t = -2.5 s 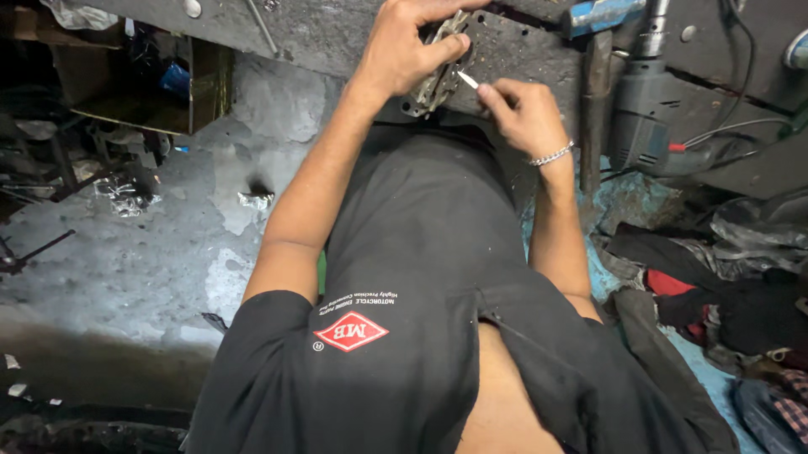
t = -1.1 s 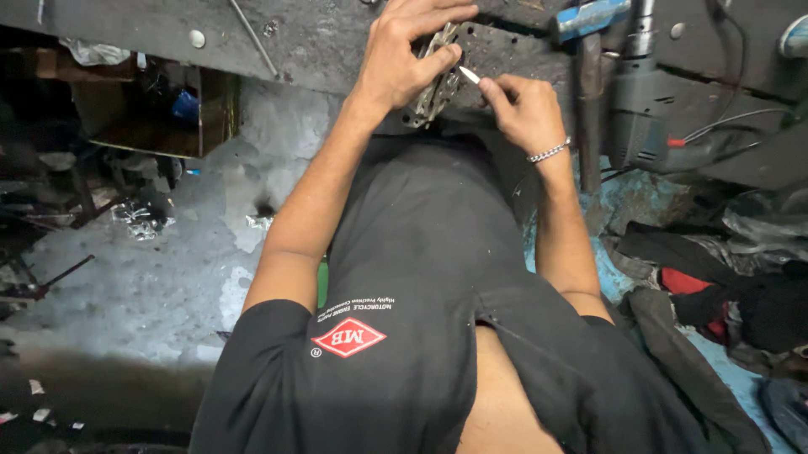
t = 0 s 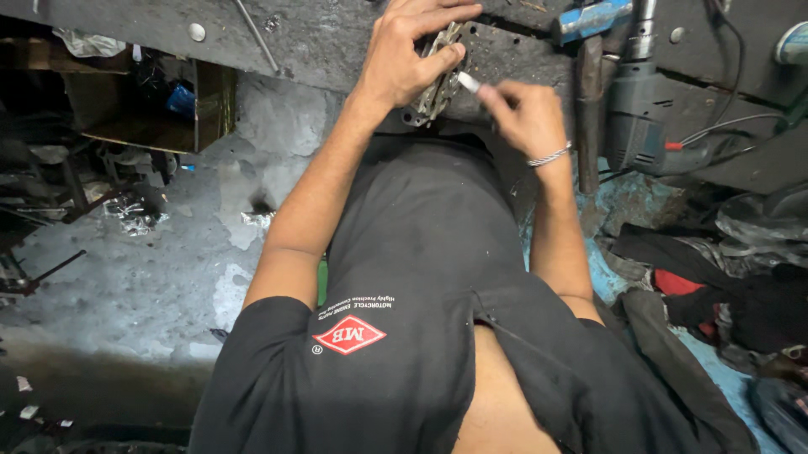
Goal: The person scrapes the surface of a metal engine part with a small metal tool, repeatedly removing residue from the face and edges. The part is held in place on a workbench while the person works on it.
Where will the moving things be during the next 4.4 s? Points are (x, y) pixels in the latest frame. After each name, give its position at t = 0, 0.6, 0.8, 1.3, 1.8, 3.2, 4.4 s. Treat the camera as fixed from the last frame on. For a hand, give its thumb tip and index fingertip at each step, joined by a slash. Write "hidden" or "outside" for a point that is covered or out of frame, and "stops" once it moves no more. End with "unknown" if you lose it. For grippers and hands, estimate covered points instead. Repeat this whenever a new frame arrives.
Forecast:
metal engine cylinder head: (437, 72) (434, 81) (433, 77) (430, 74) (427, 79) (422, 82) (432, 91)
small flat metal scraper: (470, 83) (470, 84) (468, 81) (470, 84) (461, 91) (455, 81) (455, 101)
left hand: (458, 53)/(472, 9) (453, 61)/(467, 19) (453, 60)/(467, 16) (451, 55)/(465, 10) (447, 59)/(460, 18) (441, 62)/(450, 28) (447, 51)/(443, 46)
right hand: (480, 90)/(491, 101) (482, 88)/(492, 102) (481, 87)/(488, 102) (476, 87)/(488, 92) (466, 98)/(475, 97) (464, 90)/(472, 102) (461, 108)/(454, 130)

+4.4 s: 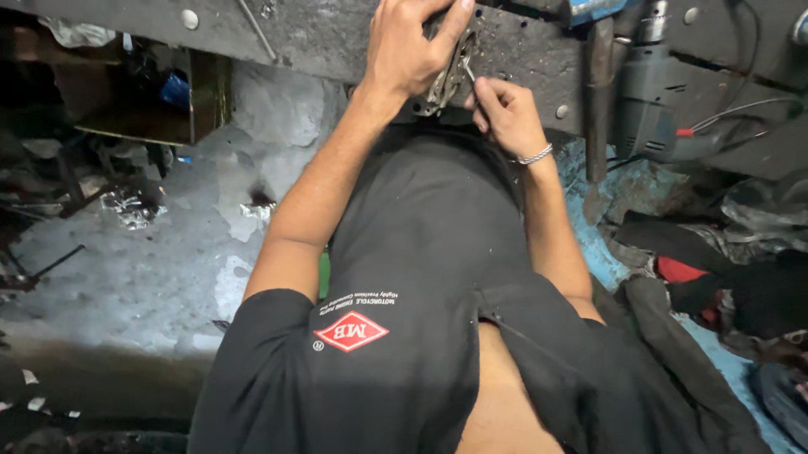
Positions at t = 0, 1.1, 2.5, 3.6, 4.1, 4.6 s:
small flat metal scraper: (471, 74) (470, 64) (476, 66) (472, 83) (480, 69) (488, 50)
left hand: (466, 7)/(460, 3) outside (466, 15)/(470, 6) (471, 19)/(473, 4) stops
right hand: (478, 83)/(469, 109) (477, 72)/(482, 93) (488, 71)/(503, 89) (479, 89)/(490, 115) (489, 70)/(499, 87) (496, 55)/(511, 58)

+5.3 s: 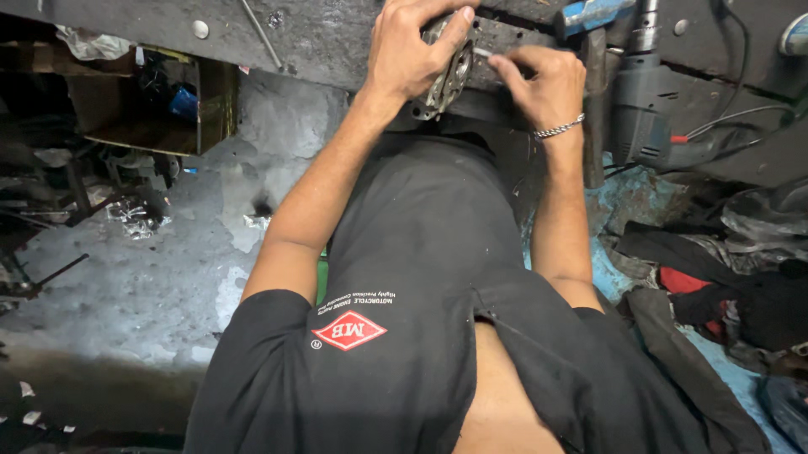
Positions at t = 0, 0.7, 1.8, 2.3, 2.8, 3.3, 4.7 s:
small flat metal scraper: (485, 53) (484, 54) (483, 56) (475, 72) (469, 81) (473, 72) (484, 57)
left hand: (466, 15)/(468, 1) (466, 14)/(469, 2) (471, 11)/(471, 1) (466, 14)/(469, 4) (461, 17)/(454, 10) (466, 7)/outside (463, 9)/outside
right hand: (493, 58)/(507, 60) (490, 59)/(506, 59) (490, 60)/(501, 78) (479, 69)/(478, 106) (480, 87)/(489, 108) (482, 74)/(502, 71) (494, 58)/(503, 69)

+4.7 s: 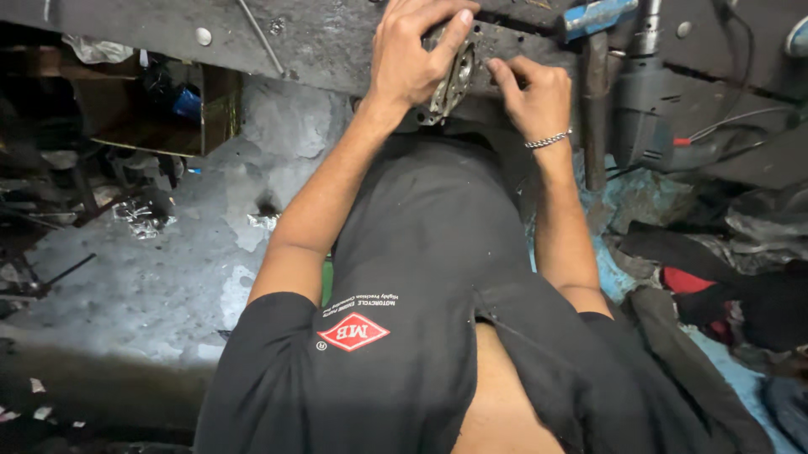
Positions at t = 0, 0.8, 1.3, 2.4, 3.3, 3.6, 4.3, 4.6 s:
metal engine cylinder head: (451, 72) (450, 74) (446, 75) (450, 60) (487, 66) (493, 73) (487, 68) (462, 49)
small flat metal scraper: (486, 61) (485, 68) (466, 128) (461, 65) (503, 58) (507, 66) (493, 73) (459, 38)
left hand: (464, 16)/(467, 6) (466, 21)/(470, 11) (467, 39)/(466, 21) (463, 119)/(404, 20) (488, 134)/(440, 26) (470, 150)/(451, 36) (449, 132)/(452, 20) (426, 110)/outside
right hand: (496, 61)/(505, 72) (490, 66)/(507, 69) (474, 133)/(491, 137) (468, 77)/(478, 69) (515, 61)/(527, 52) (520, 78)/(536, 69) (511, 70)/(525, 67) (487, 59)/(490, 57)

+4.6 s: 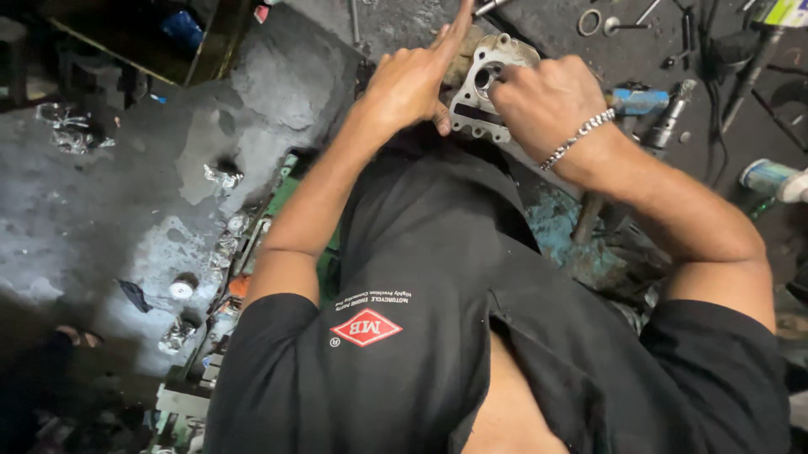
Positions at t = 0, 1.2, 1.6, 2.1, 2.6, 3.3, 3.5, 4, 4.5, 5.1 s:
metal engine cylinder head: (490, 86) (515, 42) (518, 40) (519, 49) (518, 44) (521, 38) (526, 36) (522, 40) (491, 56) (489, 59)
small flat metal scraper: (496, 77) (536, 30) (553, 23) (545, 63) (546, 37) (547, 39) (554, 33) (557, 23) (518, 74) hidden
left hand: (439, 130)/(464, 3) (466, 89)/outside (476, 92)/outside (472, 106)/outside (473, 97)/outside (477, 94)/outside (482, 91)/outside (475, 99)/outside (438, 114)/outside (438, 116)/outside
right hand: (516, 104)/(518, 103) (546, 25)/(560, 25) (567, 25)/(581, 11) (550, 68)/(566, 57) (549, 51)/(570, 39) (564, 40)/(577, 18) (567, 36)/(579, 19) (565, 26)/(597, 14) (516, 75)/(532, 60) (515, 69)/(539, 62)

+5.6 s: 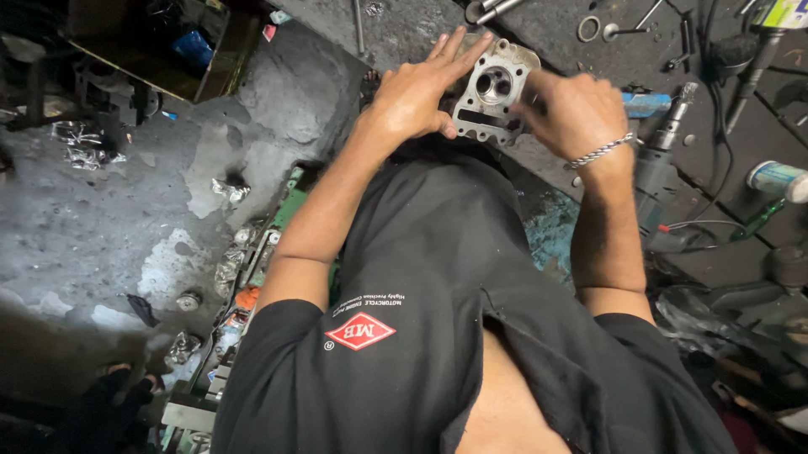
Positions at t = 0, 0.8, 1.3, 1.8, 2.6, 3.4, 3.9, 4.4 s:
metal engine cylinder head: (492, 88) (484, 79) (491, 72) (494, 67) (488, 64) stops
small flat metal scraper: hidden (531, 105) (497, 116) (520, 95) (502, 109) (548, 49) (507, 90) (562, 18)
left hand: (445, 138)/(488, 34) (451, 145)/(459, 28) (484, 133)/(450, 23) (487, 130)/(455, 14) (481, 130)/(448, 13) (482, 124)/(439, 10) stops
right hand: (510, 106)/(534, 98) (540, 99)/(554, 79) (506, 120)/(517, 110) (522, 100)/(532, 84) (517, 113)/(531, 93) (566, 62)/(585, 54) (523, 99)/(539, 86) (570, 37)/(592, 32)

